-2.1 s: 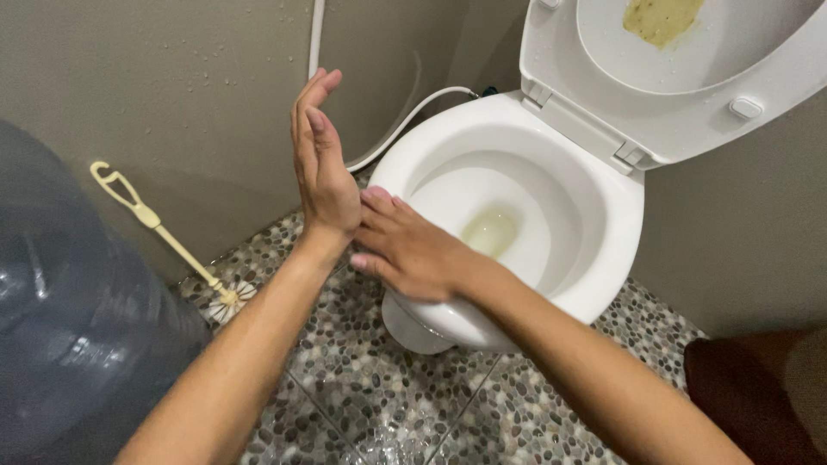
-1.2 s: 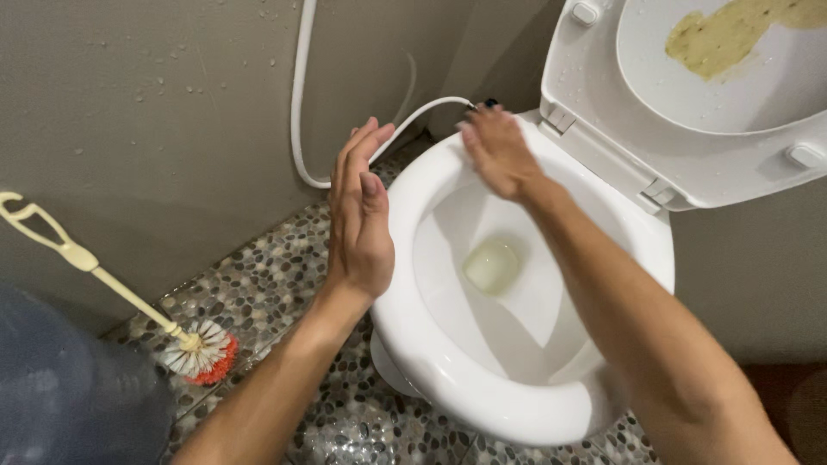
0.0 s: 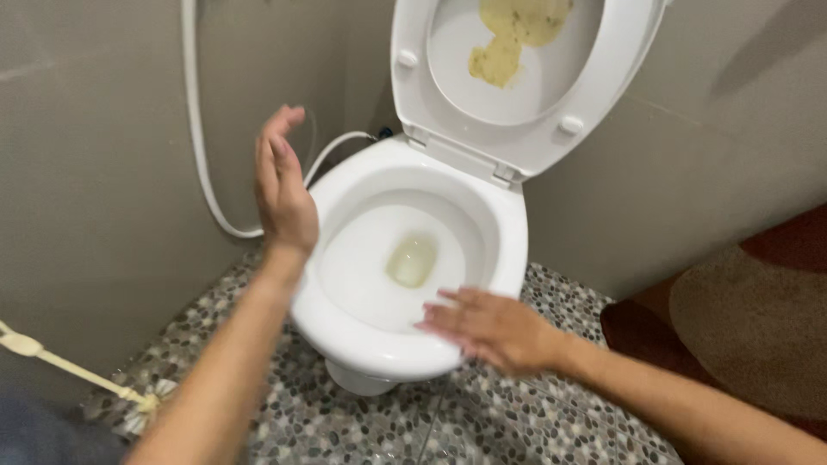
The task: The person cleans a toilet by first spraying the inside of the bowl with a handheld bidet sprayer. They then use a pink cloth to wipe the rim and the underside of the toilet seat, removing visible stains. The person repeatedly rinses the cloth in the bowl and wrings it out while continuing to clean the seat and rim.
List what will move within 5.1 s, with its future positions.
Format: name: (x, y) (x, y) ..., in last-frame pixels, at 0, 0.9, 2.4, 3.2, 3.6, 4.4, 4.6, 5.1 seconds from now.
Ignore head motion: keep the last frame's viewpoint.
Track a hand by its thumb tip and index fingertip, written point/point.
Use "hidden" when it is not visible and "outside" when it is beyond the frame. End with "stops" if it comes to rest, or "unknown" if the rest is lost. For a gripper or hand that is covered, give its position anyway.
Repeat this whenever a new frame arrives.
pink cloth: (446, 325) (487, 244) outside outside (422, 33) outside outside (395, 50)
left hand: (272, 142)/(297, 114) (384, 50)/(365, 27) (430, 76)/(376, 41) (388, 83)/(388, 44) (379, 72)/(369, 42) (385, 55)/(360, 44) (380, 51)/(358, 43) (376, 63)/(359, 54)
right hand: (458, 352)/(424, 321) (488, 227)/(487, 255) outside outside (414, 88)/(396, 54) outside outside (423, 73)/(394, 45)

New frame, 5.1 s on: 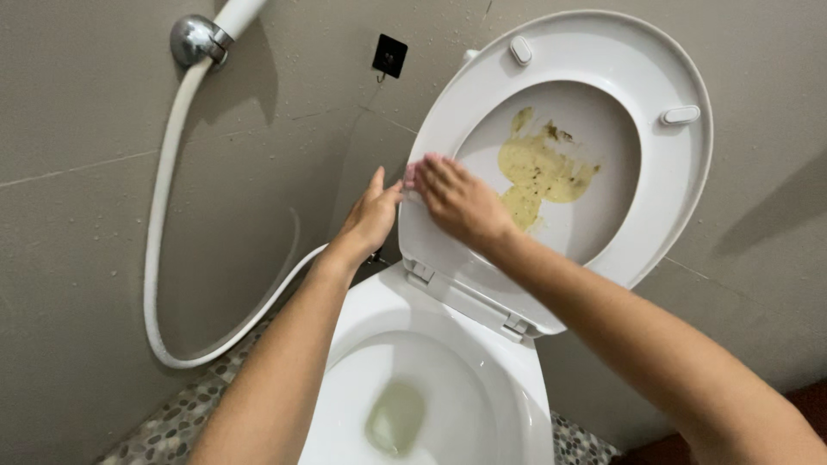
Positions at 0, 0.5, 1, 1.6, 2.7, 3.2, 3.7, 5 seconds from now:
pink cloth: (416, 174) (419, 182) (423, 221) (415, 206) (557, 283) (464, 272) (467, 279) (456, 267)
left hand: (394, 187)/(376, 169) (392, 190)/(378, 171) (373, 201)/(362, 172) (347, 219)/(330, 195) (373, 228)/(350, 189) (377, 226)/(354, 188) (377, 225)/(358, 187) (397, 226)/(371, 190)
right hand: (442, 200)/(415, 169) (434, 211)/(411, 179) (436, 247)/(409, 218) (423, 245)/(403, 207) (544, 335)/(550, 280) (455, 327)/(453, 270) (484, 313)/(462, 277) (452, 313)/(437, 270)

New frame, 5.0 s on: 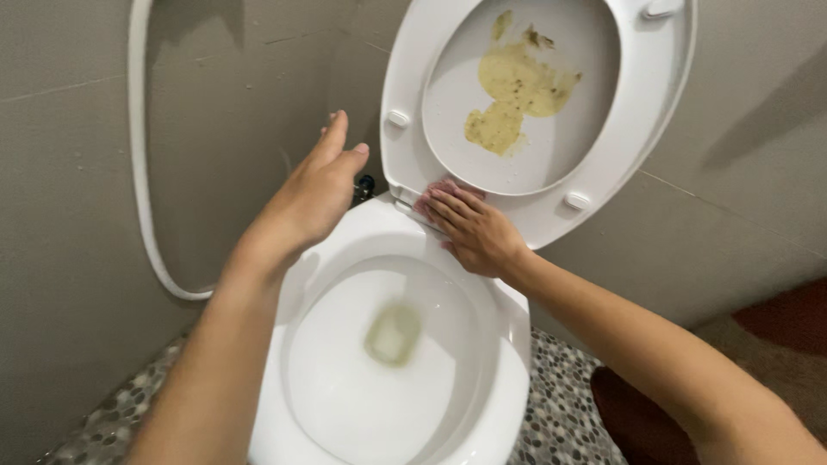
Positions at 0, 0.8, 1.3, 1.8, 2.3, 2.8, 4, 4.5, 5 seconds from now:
pink cloth: (442, 198) (517, 218) (568, 221) (712, 51) (641, 44) (636, 12) (679, 67) (607, 177) (664, 104)
left hand: (361, 146)/(336, 114) (376, 143)/(352, 108) (416, 152)/(386, 113) (431, 163)/(406, 122) (431, 167)/(407, 123) (429, 172)/(405, 127) (427, 167)/(405, 119) (434, 160)/(410, 111) (433, 154)/(404, 110)
right hand: (440, 244)/(423, 203) (526, 259)/(497, 224) (581, 253)/(555, 227) (725, 63)/(718, 52) (642, 101)/(644, 43) (612, 76)/(639, 7) (650, 123)/(679, 67) (627, 209)/(609, 168) (669, 149)/(660, 102)

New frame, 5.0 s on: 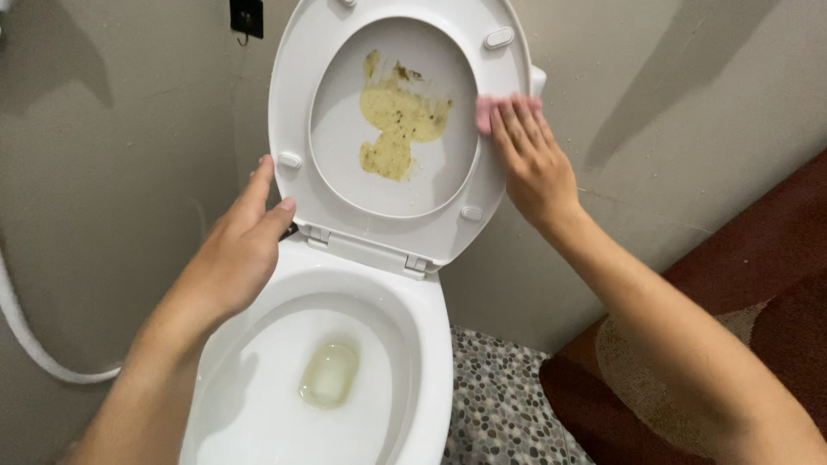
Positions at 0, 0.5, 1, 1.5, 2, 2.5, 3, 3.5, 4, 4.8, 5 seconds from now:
pink cloth: (501, 111) (463, 205) (482, 189) (489, 196) (484, 210) (475, 235) (442, 251) (457, 239) (335, 238) (430, 272) (436, 308)
left hand: (288, 201)/(262, 163) (286, 201)/(260, 161) (290, 201)/(263, 159) (288, 202)/(261, 160) (287, 197)/(256, 151) (285, 196)/(252, 150) (264, 204)/(234, 158) (242, 208)/(211, 161) (238, 211)/(204, 168) (270, 214)/(236, 162) (311, 247)/(290, 188)
right hand: (518, 148)/(497, 111) (478, 232)/(454, 211) (498, 216)/(478, 200) (499, 220)/(483, 200) (497, 228)/(488, 209) (473, 236)/(469, 218) (466, 264)/(449, 246) (480, 257)/(461, 238) (359, 256)/(341, 232) (448, 279)/(435, 269) (456, 295)/(440, 290)

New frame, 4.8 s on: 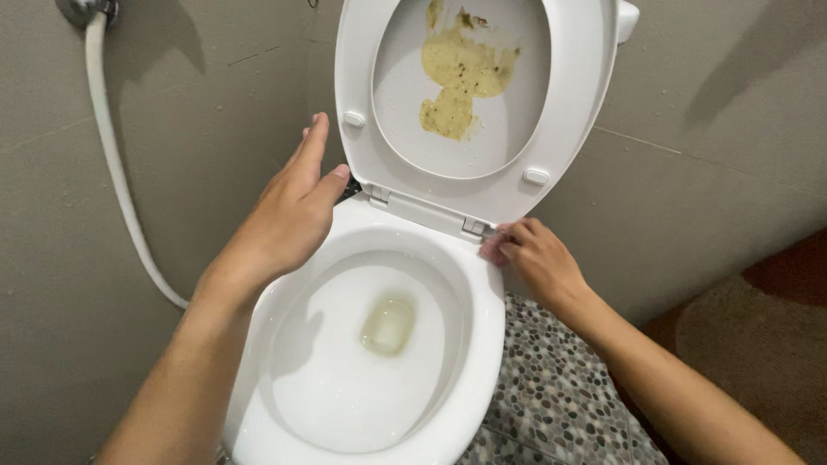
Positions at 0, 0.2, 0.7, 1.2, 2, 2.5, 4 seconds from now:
pink cloth: (496, 247) (498, 284) (472, 280) (415, 227) (419, 239) (322, 202) (459, 285)
left hand: (339, 169)/(314, 120) (375, 205)/(361, 148) (467, 284)/(459, 259) (411, 227)/(384, 211) (406, 224)/(394, 209) (318, 192)/(306, 171) (438, 294)/(439, 284)
right hand: (515, 256)/(502, 245) (521, 273)/(504, 266) (489, 263)/(487, 248) (504, 236)/(501, 233) (499, 240)/(495, 231) (494, 244)/(490, 236) (486, 258)/(477, 264)

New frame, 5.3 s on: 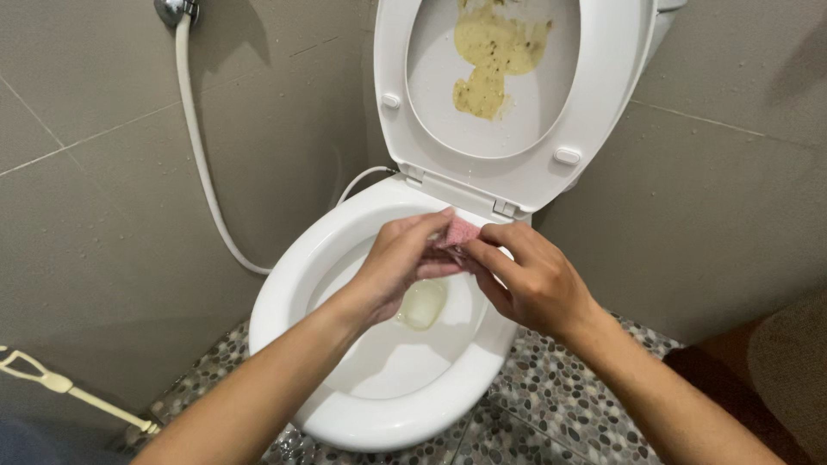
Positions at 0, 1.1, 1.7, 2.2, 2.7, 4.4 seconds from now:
pink cloth: (460, 235) (428, 244) (420, 224) (433, 230) (449, 237) (683, 150)
white toilet seat: (498, 59) (498, 59) (498, 59) (498, 59) (522, 40) (629, 8)
left hand: (442, 216)/(461, 233) (427, 238)/(415, 249) (430, 230)/(413, 233) (390, 186)/(390, 178) outside outside
right hand: (466, 271)/(466, 244) (441, 224)/(432, 254) (425, 199)/(416, 233) (424, 240)/(396, 212) (427, 252)/(425, 224) (700, 132)/(702, 129)

